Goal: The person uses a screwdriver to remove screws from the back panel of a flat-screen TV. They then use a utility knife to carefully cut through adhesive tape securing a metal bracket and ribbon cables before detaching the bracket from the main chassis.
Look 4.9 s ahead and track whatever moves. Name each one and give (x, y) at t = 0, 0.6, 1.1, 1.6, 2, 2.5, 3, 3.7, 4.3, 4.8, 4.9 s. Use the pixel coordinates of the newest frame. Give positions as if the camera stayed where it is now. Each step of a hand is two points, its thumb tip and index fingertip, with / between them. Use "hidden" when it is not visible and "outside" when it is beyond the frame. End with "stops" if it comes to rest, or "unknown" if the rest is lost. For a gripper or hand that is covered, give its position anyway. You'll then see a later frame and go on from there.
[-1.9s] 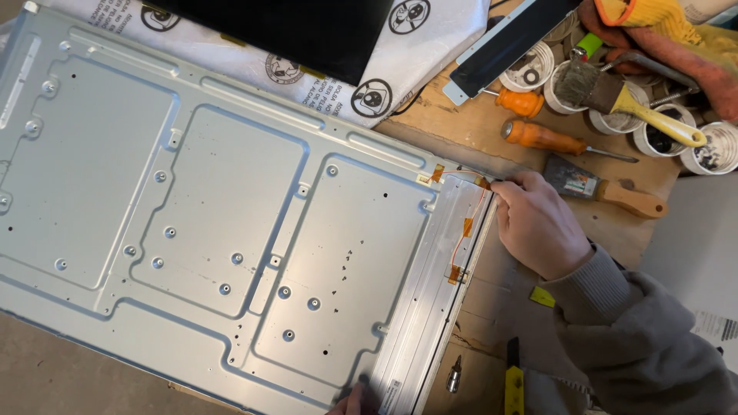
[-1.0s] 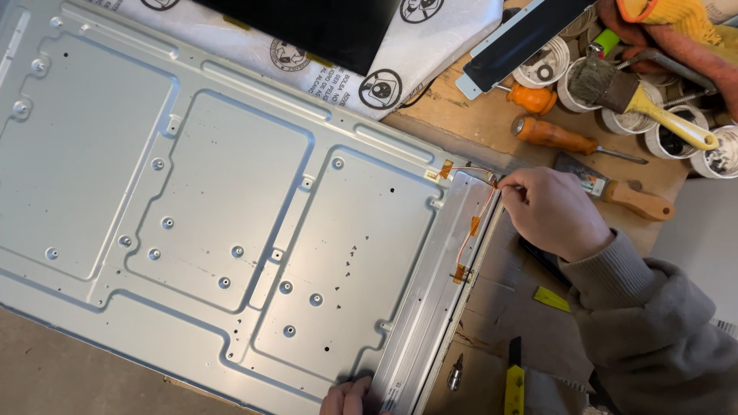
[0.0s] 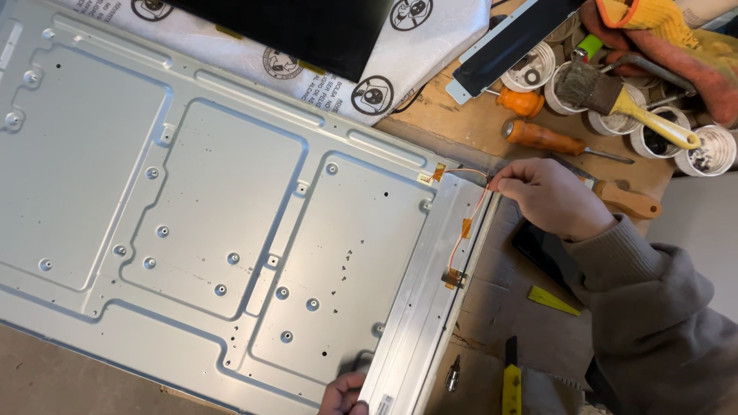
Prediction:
long aluminium bracket: (424, 295) (437, 350) (431, 379) (430, 389) (434, 371) (450, 378) (449, 378) (446, 380) (451, 378) (459, 376) (459, 376)
piece of amber tape: (490, 181) (462, 167) stops
left hand: (366, 397)/(362, 379) (367, 402)/(377, 371) unknown
right hand: (499, 183)/(494, 189) (473, 284)/(467, 262) (478, 319)/(458, 295) (488, 327)/(451, 296) (491, 329)/(467, 304) (496, 341)/(462, 317) (498, 341)/(460, 318) (491, 344)/(468, 330) (484, 341)/(473, 335) stops

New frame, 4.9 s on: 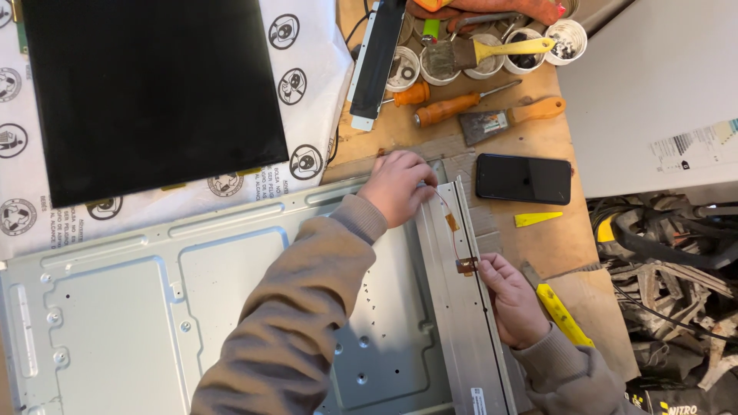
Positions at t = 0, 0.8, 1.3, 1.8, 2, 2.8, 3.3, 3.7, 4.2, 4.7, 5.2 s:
piece of amber tape: (451, 221) (448, 222) (447, 223) hidden hidden hidden (383, 169) (380, 159) stops
left hand: (431, 192)/(432, 185) (439, 218)/(442, 207) (439, 220)/(440, 210) (435, 235)/(427, 223) (435, 232)/(426, 220) (464, 271)/(465, 251) (381, 157)/(380, 156) (362, 174)/(369, 159) (444, 272)/(444, 254) (450, 268)/(413, 233) (454, 272)/(450, 247)

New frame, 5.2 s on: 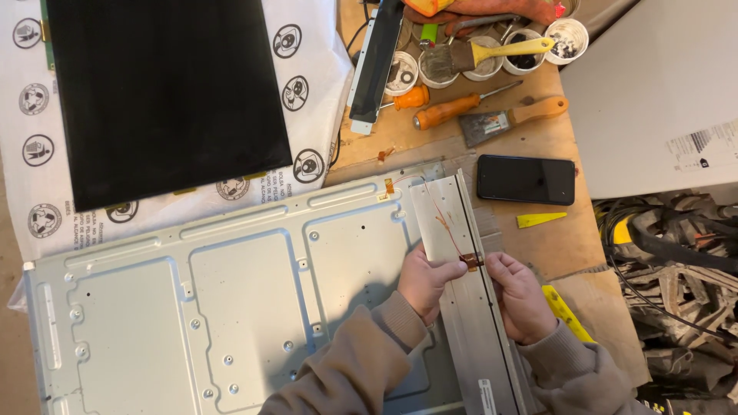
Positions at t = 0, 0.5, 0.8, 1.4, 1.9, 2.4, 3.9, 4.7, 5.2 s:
piece of amber tape: (468, 262) (467, 265) (470, 263) (472, 263) (473, 264) (473, 263) (464, 262) (470, 259) (388, 185)
left hand: (464, 266)/(460, 239) (458, 265)/(456, 240) (466, 265)/(465, 243) (469, 262)/(467, 245) (469, 262)/(467, 247) (469, 260)/(467, 245) (463, 265)/(457, 239) (463, 270)/(465, 255) (396, 194)/(391, 191)

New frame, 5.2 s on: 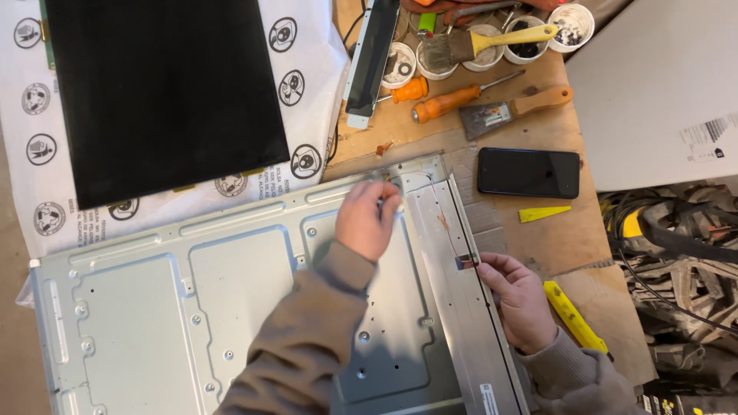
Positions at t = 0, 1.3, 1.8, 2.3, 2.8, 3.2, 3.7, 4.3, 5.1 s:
long aluminium bracket: (464, 290) (465, 293) (477, 290) (484, 281) (478, 271) (483, 265) (481, 266) (473, 256) (469, 273)
piece of amber tape: (390, 188) (363, 143) stops
left hand: (397, 197)/(392, 195) (444, 272)/(419, 242) (461, 278)/(445, 256) (428, 252)/(427, 230) (460, 235)/(460, 220) (467, 230)/(468, 214) (467, 237)/(455, 212) (459, 255)/(458, 230) (443, 254)/(448, 232)
right hand: (485, 266)/(479, 258) (486, 268)/(477, 261) (495, 264)/(484, 257) (500, 253)/(489, 247) (498, 246)/(487, 239) (496, 246)/(485, 240) (494, 246)/(484, 240) (492, 241)/(479, 237) (483, 248)/(474, 250)

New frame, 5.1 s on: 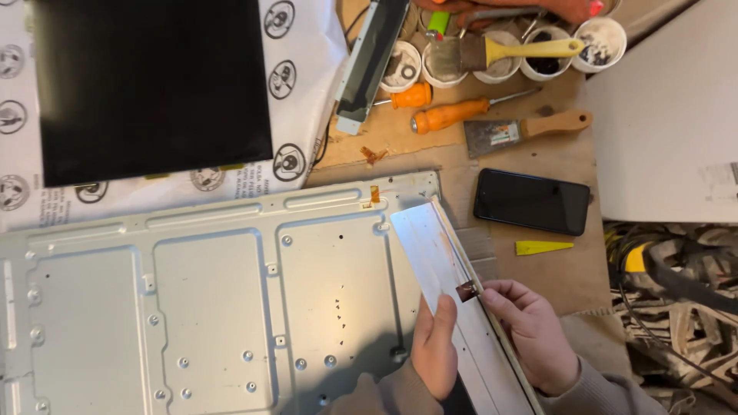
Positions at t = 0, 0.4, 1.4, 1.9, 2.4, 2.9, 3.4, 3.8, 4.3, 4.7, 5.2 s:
long aluminium bracket: (473, 320) (470, 320) (452, 329) (441, 333) (424, 331) (420, 325) (436, 322) (440, 321) (454, 303) (460, 283) (461, 286)
yellow utility knife: (578, 371) (578, 371) (578, 371) (578, 371) (578, 371) (578, 371) (578, 371) (581, 351) (560, 319) (556, 310) (568, 242)
left hand: (445, 298)/(454, 271) (459, 337)/(419, 292) (469, 381)/(405, 299) (467, 380)/(396, 297) (426, 344)/(418, 284) (391, 307)/(437, 277) (407, 303)/(452, 283) (414, 307)/(456, 289) (427, 299)/(443, 266) (434, 282)/(437, 247) (434, 294)/(445, 260)
right hand: (492, 291)/(481, 291) (491, 294)/(483, 283) (491, 297)/(477, 283) (475, 303)/(462, 290) (472, 315)/(456, 301) (482, 337)/(469, 330) (536, 360)/(535, 345) (570, 368)/(588, 332) (566, 338)/(559, 300) (558, 288)/(523, 267) (549, 254)/(522, 245)

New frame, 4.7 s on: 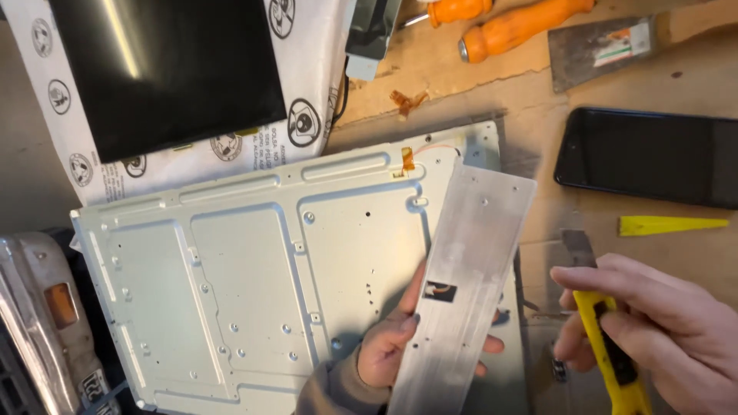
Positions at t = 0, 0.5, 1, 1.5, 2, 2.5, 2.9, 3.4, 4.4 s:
long aluminium bracket: (457, 311) (459, 314) (462, 326) (464, 331) (462, 331) (458, 336) (460, 333) (463, 335) (465, 337)
yellow utility knife: (611, 352) (660, 271) (613, 300) (582, 368) (590, 364) (591, 362) (596, 352) (600, 352) (601, 359)
left hand: (411, 319)/(442, 250) (412, 333)/(453, 265) (417, 334)/(466, 275) (425, 335)/(461, 286) (431, 339)/(465, 289) (426, 342)/(468, 289) (426, 338)/(466, 287) (430, 339)/(465, 284) (431, 340)/(465, 285)
right hand: (625, 316)/(571, 280) (603, 285)/(567, 257) (518, 314)/(499, 289) (488, 342)/(503, 306) (494, 348)/(496, 309) (508, 347)/(490, 314) (496, 341)/(471, 313) (502, 334)/(474, 312) (498, 330)/(475, 314)

